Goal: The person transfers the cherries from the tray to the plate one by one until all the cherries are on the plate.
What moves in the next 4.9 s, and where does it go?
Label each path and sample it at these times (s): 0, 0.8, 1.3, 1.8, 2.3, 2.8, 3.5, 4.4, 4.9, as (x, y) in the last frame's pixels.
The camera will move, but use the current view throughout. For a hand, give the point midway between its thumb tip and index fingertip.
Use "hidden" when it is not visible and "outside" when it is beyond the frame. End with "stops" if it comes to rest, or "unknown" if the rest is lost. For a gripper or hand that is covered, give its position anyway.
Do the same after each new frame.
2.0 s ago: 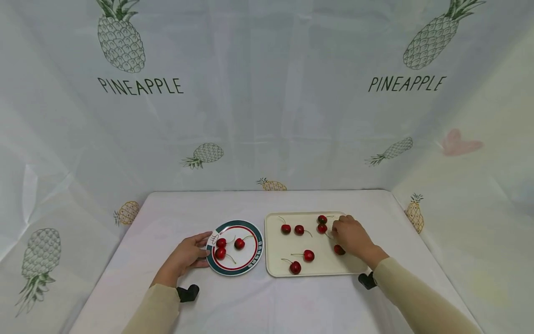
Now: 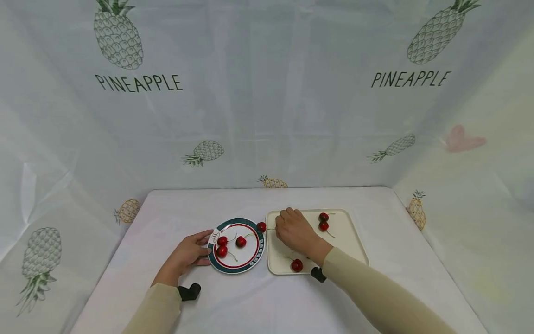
red cherry with stem: (261, 227) (225, 231) stops
red cherry with stem: (323, 226) (323, 226) (323, 226) (323, 226) (323, 226) (323, 226) (323, 226) (322, 226) (314, 220)
right hand: (281, 230) (243, 231) (241, 231) (245, 228) (270, 223) (307, 225) (340, 236) (341, 239) (335, 231)

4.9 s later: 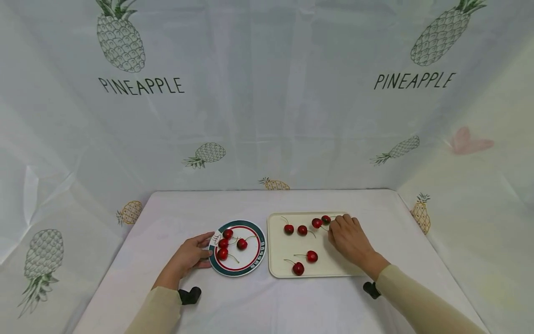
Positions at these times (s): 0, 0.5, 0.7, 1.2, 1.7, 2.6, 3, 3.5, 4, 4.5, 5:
red cherry with stem: (316, 223) (292, 222) (278, 224) (251, 225) (238, 229) stops
right hand: (337, 235) (312, 231) (298, 231) (268, 232) (253, 234) (253, 234) (265, 228) (278, 224) (315, 220) (341, 217) (342, 219)

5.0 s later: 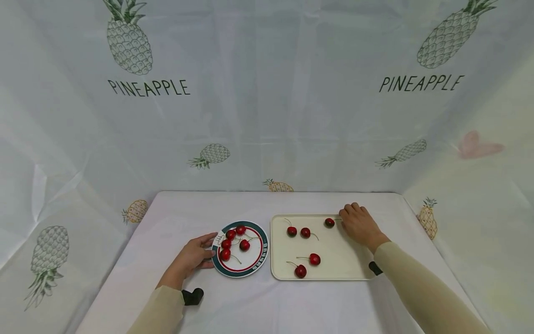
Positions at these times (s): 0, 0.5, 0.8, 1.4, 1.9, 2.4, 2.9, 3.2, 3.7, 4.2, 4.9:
red cherry with stem: (329, 223) (329, 223) (329, 223) (329, 224) (311, 223) (276, 236) (243, 255) (233, 260) stops
right hand: (347, 222) (346, 221) (345, 221) (348, 221) (332, 221) (296, 233) (260, 249) (248, 253) (246, 256) (247, 258) (277, 243)

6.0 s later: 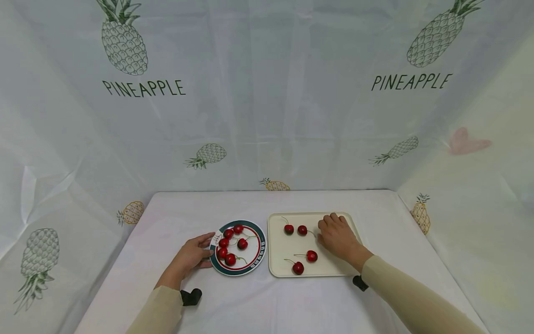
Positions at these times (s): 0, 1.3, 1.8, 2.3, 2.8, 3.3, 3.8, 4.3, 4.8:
red cherry with stem: (302, 230) (303, 234) (305, 234) (307, 234) (307, 235) (306, 234) (301, 231) (279, 232) (243, 244)
right hand: (326, 236) (319, 235) (320, 235) (328, 237) (325, 235) (325, 234) (322, 232) (298, 232) (261, 242)

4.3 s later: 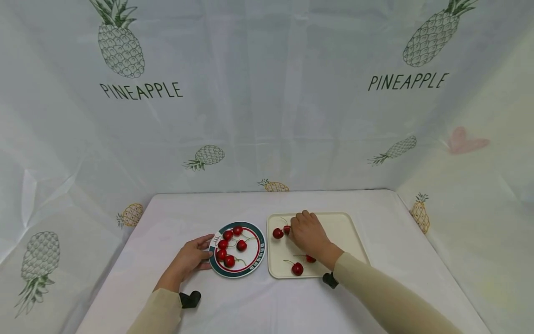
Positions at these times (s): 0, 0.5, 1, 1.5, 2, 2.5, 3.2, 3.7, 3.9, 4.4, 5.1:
red cherry with stem: (278, 233) (242, 245) (234, 247) stops
right hand: (296, 233) (260, 243) (246, 248) (246, 249) (259, 238) (286, 217) (289, 222) (301, 226) (303, 228) (292, 244) (291, 240)

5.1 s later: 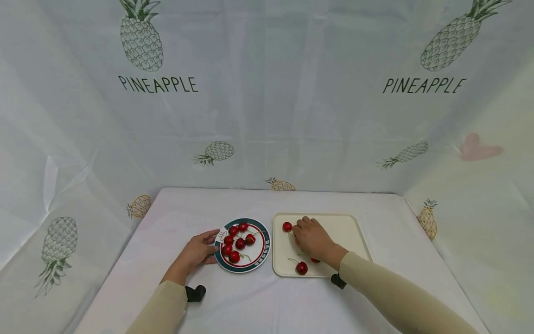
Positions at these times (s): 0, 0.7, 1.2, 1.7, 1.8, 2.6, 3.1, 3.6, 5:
red cherry with stem: (287, 226) (279, 225) (255, 228) stops
right hand: (298, 239) (287, 237) (264, 238) (264, 240) (265, 239) (289, 233) (310, 244) (304, 254) (327, 250)

